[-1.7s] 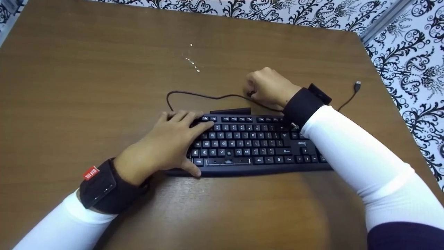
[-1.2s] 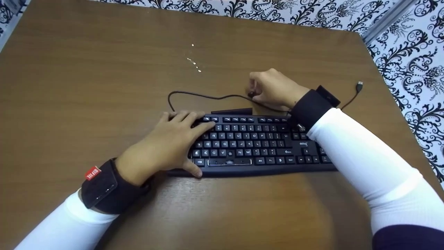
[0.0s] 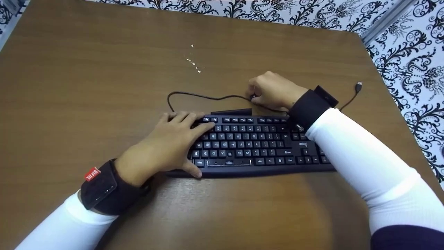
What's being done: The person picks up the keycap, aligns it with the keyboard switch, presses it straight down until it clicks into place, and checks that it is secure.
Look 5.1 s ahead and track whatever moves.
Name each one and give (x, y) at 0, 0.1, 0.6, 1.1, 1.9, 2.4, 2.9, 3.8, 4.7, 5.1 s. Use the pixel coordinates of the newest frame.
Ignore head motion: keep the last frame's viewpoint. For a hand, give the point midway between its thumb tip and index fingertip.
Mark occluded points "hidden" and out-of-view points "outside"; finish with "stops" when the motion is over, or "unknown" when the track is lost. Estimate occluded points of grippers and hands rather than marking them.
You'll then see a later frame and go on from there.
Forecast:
small black keycap: (253, 97) (253, 96) (253, 99) (254, 98) (251, 123) (247, 134) (245, 136) (244, 136) (245, 133) (243, 133)
right hand: (251, 101) (251, 100) (254, 100) (255, 101) (250, 126) (245, 137) (243, 138) (242, 141) (238, 129) (237, 127)

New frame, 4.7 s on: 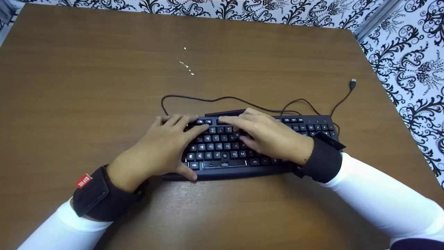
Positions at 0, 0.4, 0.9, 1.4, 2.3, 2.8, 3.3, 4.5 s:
small black keycap: (239, 134) (237, 134) (236, 133) (236, 134) (228, 144) (225, 155) stops
right hand: (232, 131) (231, 129) (233, 136) (234, 137) (228, 146) (224, 158) stops

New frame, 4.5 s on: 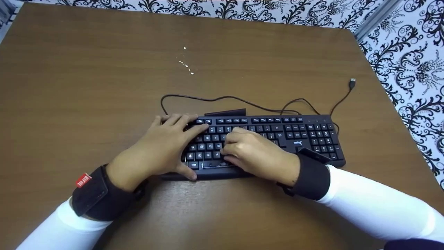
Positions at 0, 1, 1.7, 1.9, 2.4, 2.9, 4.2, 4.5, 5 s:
right hand: (224, 158) (225, 158) (238, 117) (240, 111) (237, 114) (237, 112) (229, 115) (229, 114) (226, 111)

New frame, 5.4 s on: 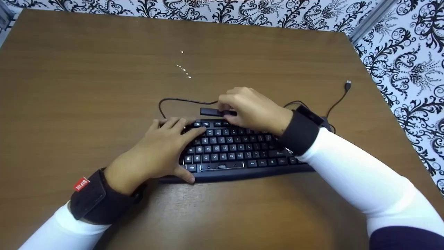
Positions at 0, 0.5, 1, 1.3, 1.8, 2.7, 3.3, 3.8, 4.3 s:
long black spacebar keycap: (221, 113) (225, 130) (222, 155) (220, 164) (220, 166) (220, 166) (219, 167) (220, 167) hidden
right hand: (224, 116) (229, 133) (226, 158) (224, 167) stops

